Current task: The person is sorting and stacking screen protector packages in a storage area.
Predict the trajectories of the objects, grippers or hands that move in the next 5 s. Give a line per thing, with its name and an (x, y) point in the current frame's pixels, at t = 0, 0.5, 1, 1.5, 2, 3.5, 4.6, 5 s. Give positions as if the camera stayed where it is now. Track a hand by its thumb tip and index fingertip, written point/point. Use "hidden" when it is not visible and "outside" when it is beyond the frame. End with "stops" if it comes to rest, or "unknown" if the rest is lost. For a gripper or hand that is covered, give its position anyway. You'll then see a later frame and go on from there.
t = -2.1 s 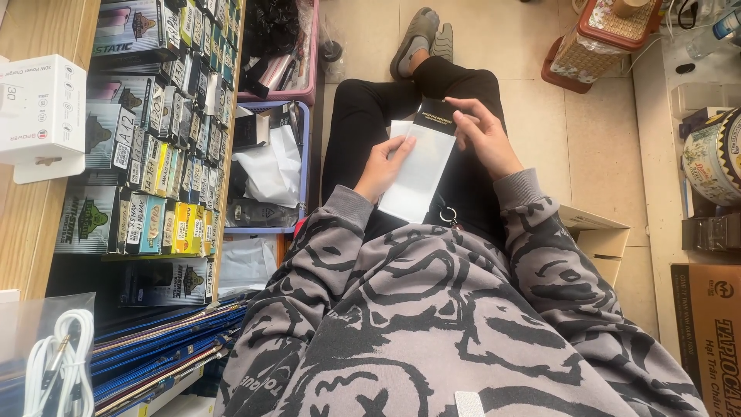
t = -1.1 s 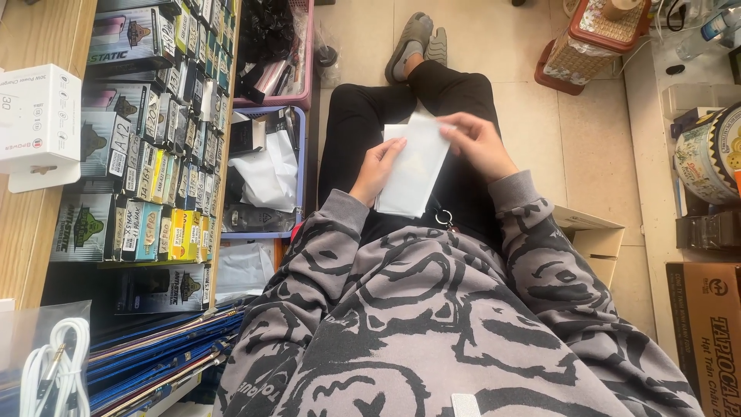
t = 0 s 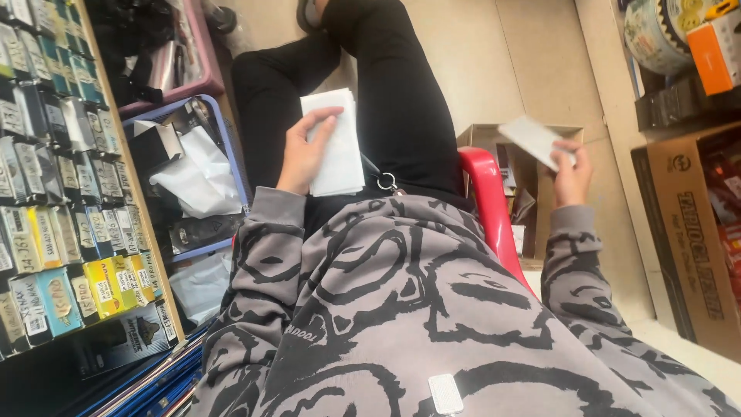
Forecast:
white paper sleeve: (537, 142) (498, 163) hidden hidden hidden hidden hidden hidden
white paper sleeve: hidden hidden hidden hidden (333, 141) (343, 135) (339, 129) (340, 128)
left hand: (335, 120)/(342, 110) (335, 117)/(343, 108) (334, 118)/(342, 109) (321, 124)/(332, 107) (325, 119)/(315, 95) (341, 129)/(334, 113) (337, 123)/(331, 107) (338, 126)/(339, 117)
right hand: (554, 151)/(559, 143) (497, 180)/(498, 172) (493, 169)/(495, 164) (445, 45)/(433, 35) (344, 93)/(341, 76) (350, 70)/(351, 67) (354, 70)/(366, 80) (353, 52)/(370, 76)

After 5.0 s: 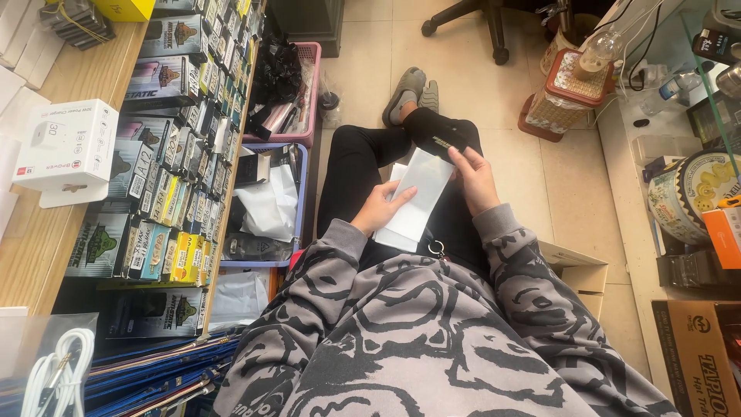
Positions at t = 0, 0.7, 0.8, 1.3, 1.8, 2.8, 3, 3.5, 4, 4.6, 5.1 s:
black screen protector with gold logo: (446, 144) (476, 136) (490, 132) (437, 155) (435, 155) (429, 151) (434, 158) stops
left hand: (420, 192)/(418, 187) (417, 189)/(414, 184) (412, 183)/(410, 180) stops
right hand: (448, 146)/(454, 165) (488, 129)/(487, 143) (503, 130)/(501, 147) (453, 147)/(457, 164) (447, 150)/(443, 152) (428, 168)/(421, 140) (454, 147)/(460, 120) (416, 178)/(402, 172) (458, 140)/(459, 117) (416, 162)/(402, 157) (446, 149)/(442, 123)

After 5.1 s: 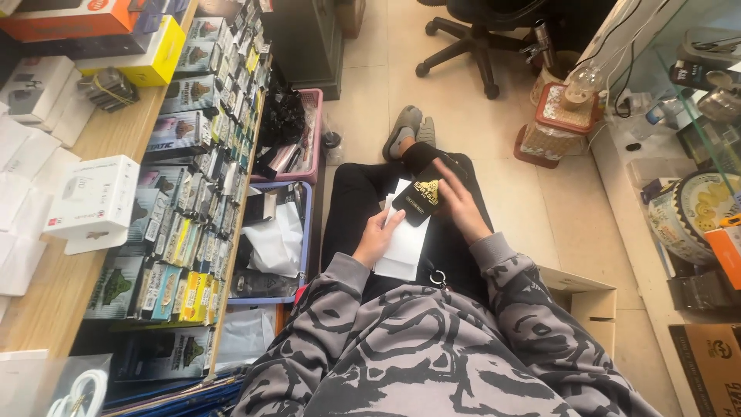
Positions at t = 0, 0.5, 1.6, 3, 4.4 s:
right hand: (439, 182)/(434, 159) (419, 192)/(409, 183) (433, 186)/(436, 158) (439, 182)/(438, 159) (407, 213)/(393, 201)

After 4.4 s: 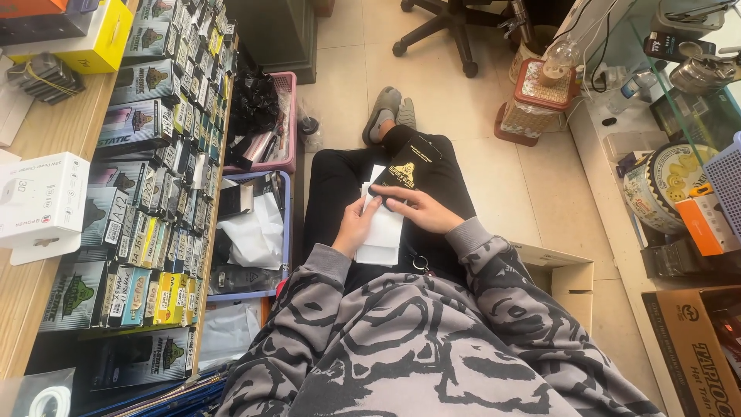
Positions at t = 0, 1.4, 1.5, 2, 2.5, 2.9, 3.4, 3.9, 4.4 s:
white paper sleeve: (386, 218) (388, 227) (387, 225) (388, 227) (389, 228) (389, 228) (386, 225) (397, 205) (398, 206)
black screen protector with gold logo: (405, 171) (399, 183) (405, 177) (429, 153) (405, 175) (403, 176) (397, 176) (411, 159) hidden
right hand: (384, 200)/(370, 188) (396, 176)/(407, 187) (408, 169)/(419, 183) (436, 153)/(438, 150) (406, 170)/(418, 184) (414, 167)/(420, 140) (400, 188)/(399, 168) (419, 170)/(420, 154) (414, 178)/(414, 167)

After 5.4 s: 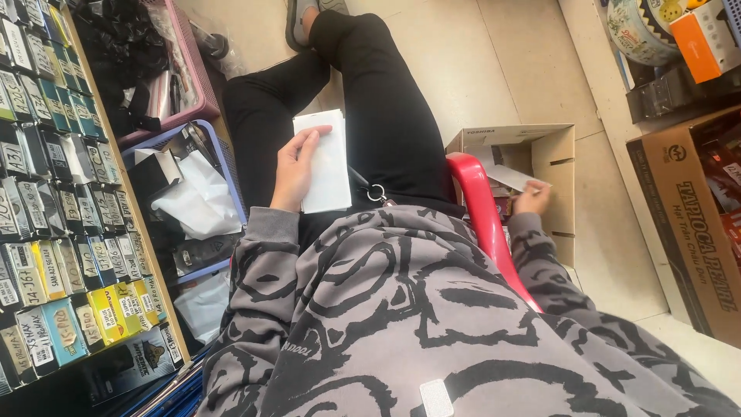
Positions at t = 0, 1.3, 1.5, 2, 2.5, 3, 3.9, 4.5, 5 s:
white paper sleeve: hidden (316, 161) (320, 159) (326, 133) (328, 137) (327, 133) (319, 137) (314, 143) (310, 143)
black screen protector with gold logo: hidden hidden hidden hidden (343, 69) (341, 59) (345, 74) (329, 87) (320, 84)
left hand: (317, 135)/(331, 128) (311, 141)/(304, 117) (312, 139)/(299, 111) (320, 135)/(319, 127) (324, 141)/(323, 132) (320, 138)/(318, 128) (315, 131)/(314, 127) stops
right hand: (529, 187)/(530, 182) (322, 103)/(324, 89) (323, 116)/(325, 93) (348, 65)/(339, 79) (359, 58)/(356, 71) (362, 49)/(366, 69) (358, 46)/(363, 68) (336, 74)/(327, 31) (314, 110)/(296, 110)

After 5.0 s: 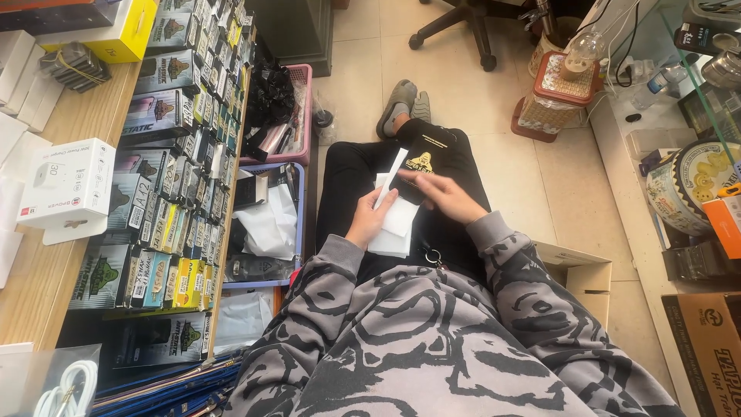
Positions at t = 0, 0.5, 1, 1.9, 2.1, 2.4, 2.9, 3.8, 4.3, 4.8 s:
right hand: (418, 177)/(401, 174) (429, 165)/(422, 142) (420, 172)/(409, 161) (418, 174)/(410, 159) (440, 157)/(443, 131) (419, 175)/(409, 158) (436, 160)/(433, 137) (428, 165)/(416, 151) (431, 166)/(426, 141) (409, 204)/(397, 200)

